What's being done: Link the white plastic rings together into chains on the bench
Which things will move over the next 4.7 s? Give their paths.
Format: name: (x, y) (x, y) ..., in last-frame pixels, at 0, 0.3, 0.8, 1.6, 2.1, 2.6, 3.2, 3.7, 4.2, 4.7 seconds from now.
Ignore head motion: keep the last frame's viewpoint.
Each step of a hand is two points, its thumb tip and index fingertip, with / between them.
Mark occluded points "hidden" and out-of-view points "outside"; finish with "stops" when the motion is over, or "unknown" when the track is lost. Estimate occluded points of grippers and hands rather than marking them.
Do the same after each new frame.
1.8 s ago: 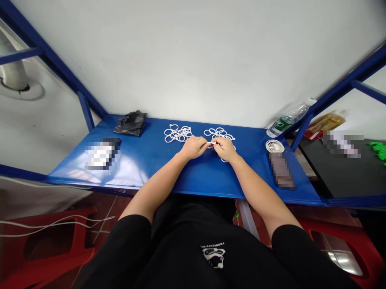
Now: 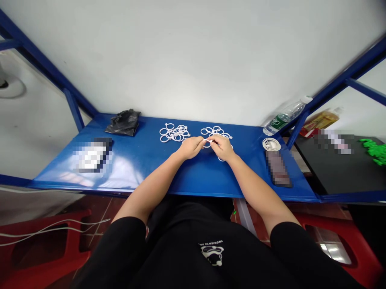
white plastic ring: (207, 143) (208, 143) (178, 124) hidden hidden hidden hidden hidden hidden hidden
white plastic ring: hidden hidden (217, 148) (213, 144) (207, 143) (208, 144) hidden hidden hidden hidden
white plastic ring: (222, 157) (222, 157) (222, 157) (222, 157) (222, 157) (222, 157) (222, 157) (208, 147) stops
left hand: (206, 141)/(203, 147) (208, 144)/(205, 149) (186, 127)/(180, 135) (208, 144)/(211, 138) (206, 141)/(204, 143) (209, 144)/(206, 145) (187, 130)/(178, 136) (207, 144)/(204, 144) (207, 146)/(205, 147) (207, 146)/(205, 148)
right hand: (211, 142)/(205, 141) (213, 142)/(207, 144) (217, 145)/(212, 145) (211, 137)/(215, 137) (208, 144)/(206, 142) (213, 143)/(207, 146) (220, 154)/(216, 153) (209, 143)/(208, 144) stops

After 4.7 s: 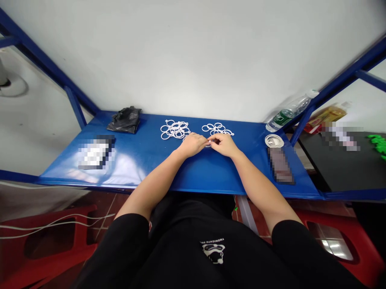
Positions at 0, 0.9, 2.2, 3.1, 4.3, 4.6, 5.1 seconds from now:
white plastic ring: hidden (229, 143) (209, 145) hidden hidden hidden hidden
white plastic ring: hidden (222, 141) hidden (224, 140) (208, 146) (208, 146) (198, 132)
left hand: (209, 143)/(206, 145) (180, 127)/(178, 130) (211, 143)/(205, 145) (188, 124)/(183, 129) (209, 143)/(202, 147) (209, 143)/(203, 146) (201, 133)/(197, 137)
right hand: (211, 143)/(207, 142) (230, 148)/(228, 145) (212, 142)/(210, 143) (226, 145)/(220, 142) (211, 143)/(209, 145) (212, 143)/(210, 146) (213, 139)/(209, 131)

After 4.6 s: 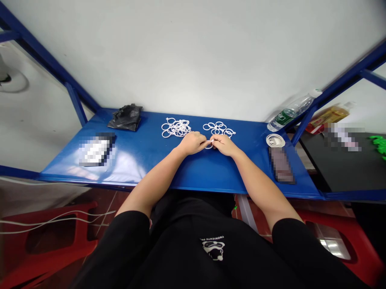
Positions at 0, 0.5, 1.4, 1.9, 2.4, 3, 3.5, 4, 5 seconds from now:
white plastic ring: (209, 144) (199, 131) hidden hidden hidden hidden hidden hidden hidden
white plastic ring: hidden (215, 132) (207, 140) (209, 142) (210, 142) (178, 119) hidden hidden hidden
white plastic ring: hidden hidden hidden hidden hidden (216, 136) (216, 136) (206, 140) (195, 125)
left hand: (210, 142)/(203, 145) (202, 132)/(198, 136) (206, 138)/(206, 139) (208, 140)/(206, 143) (211, 142)/(206, 143) (185, 118)/(179, 123) (190, 123)/(188, 127) (208, 138)/(208, 136) (197, 127)/(195, 130)
right hand: (212, 142)/(210, 145) (214, 138)/(210, 130) (210, 142)/(209, 141) (212, 142)/(209, 143) (214, 140)/(211, 144) (231, 132)/(228, 127) (222, 141)/(221, 134) (213, 139)/(210, 139) (218, 134)/(215, 129)

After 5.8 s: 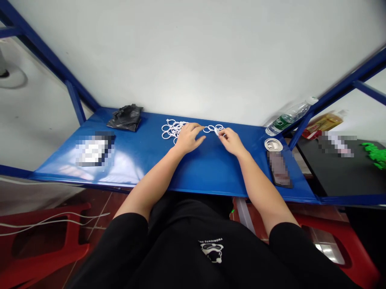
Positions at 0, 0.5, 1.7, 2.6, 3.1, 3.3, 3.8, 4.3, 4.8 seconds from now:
white plastic ring: (220, 132) (212, 138) (212, 142) hidden hidden hidden hidden hidden hidden
white plastic ring: hidden hidden hidden (218, 137) (209, 148) (209, 148) (209, 147) (212, 144) hidden
left hand: (204, 136)/(204, 129) (209, 142)/(212, 133) (211, 146)/(210, 147) (201, 135)/(200, 130) (209, 144)/(206, 146) (210, 145)/(207, 146) (211, 145)/(207, 146) (213, 146)/(209, 147) (192, 127)/(183, 134)
right hand: (220, 137)/(218, 136) (211, 141)/(210, 132) (217, 139)/(213, 142) (219, 140)/(218, 140) (210, 145)/(209, 144) (212, 145)/(209, 144) (213, 145)/(209, 144) (213, 142)/(208, 140) (225, 138)/(221, 131)

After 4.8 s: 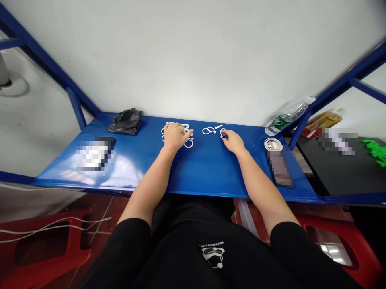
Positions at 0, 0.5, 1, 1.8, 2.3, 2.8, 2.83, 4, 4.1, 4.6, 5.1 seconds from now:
white plastic ring: (223, 132) (213, 145) (210, 148) hidden hidden hidden hidden hidden hidden hidden hidden
white plastic ring: (218, 127) (218, 127) (218, 127) (214, 136) (212, 140) (209, 145) (210, 145) hidden hidden hidden hidden
white plastic ring: (211, 129) (211, 129) (211, 129) (211, 129) (211, 129) (211, 129) (211, 129) (211, 138) (209, 139) (206, 139) (208, 144)
left hand: (192, 129)/(183, 137) (210, 142)/(209, 140) (212, 144)/(208, 147) (188, 128)/(185, 134) (195, 130)/(193, 131) (210, 142)/(208, 144) (211, 143)/(208, 145) (206, 138)/(205, 134) (207, 139)/(206, 134) (203, 137)/(203, 140) (206, 140)/(205, 144)
right hand: (225, 139)/(221, 133) (214, 143)/(213, 140) (214, 145)/(212, 144) (214, 142)/(213, 129) (214, 138)/(210, 134) (212, 142)/(211, 142) (213, 142)/(211, 142) (209, 142)/(209, 141) (207, 144)/(207, 143) (208, 142)/(207, 144) (211, 141)/(207, 142)

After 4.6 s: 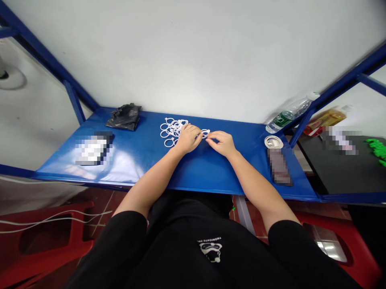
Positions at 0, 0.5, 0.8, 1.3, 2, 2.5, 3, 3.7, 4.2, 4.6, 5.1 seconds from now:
white plastic ring: (205, 132) (205, 132) (205, 132) (205, 132) (205, 132) (209, 134) (207, 137) (208, 141) hidden hidden hidden
pile of white plastic rings: (173, 132) (173, 132) (173, 132) (173, 132) (173, 132) (173, 132) (173, 132) (173, 132) (173, 132) (181, 133) (196, 140)
left hand: (202, 134)/(202, 136) (205, 137)/(204, 140) (205, 137)/(204, 140) (207, 138)/(204, 141) (201, 130)/(198, 132) (193, 128)/(188, 132) (207, 138)/(206, 137) (211, 142)/(205, 143) (184, 120)/(181, 124) (180, 123)/(178, 121) (196, 128)/(197, 127)
right hand: (207, 139)/(206, 140) (210, 138)/(206, 139) (210, 140)/(206, 140) (210, 140)/(208, 142) (210, 136)/(207, 131) (209, 142)/(203, 139) (207, 136)/(208, 135) (212, 140)/(209, 141) (209, 140)/(208, 124) (199, 153)/(199, 130) (198, 161)/(199, 129)

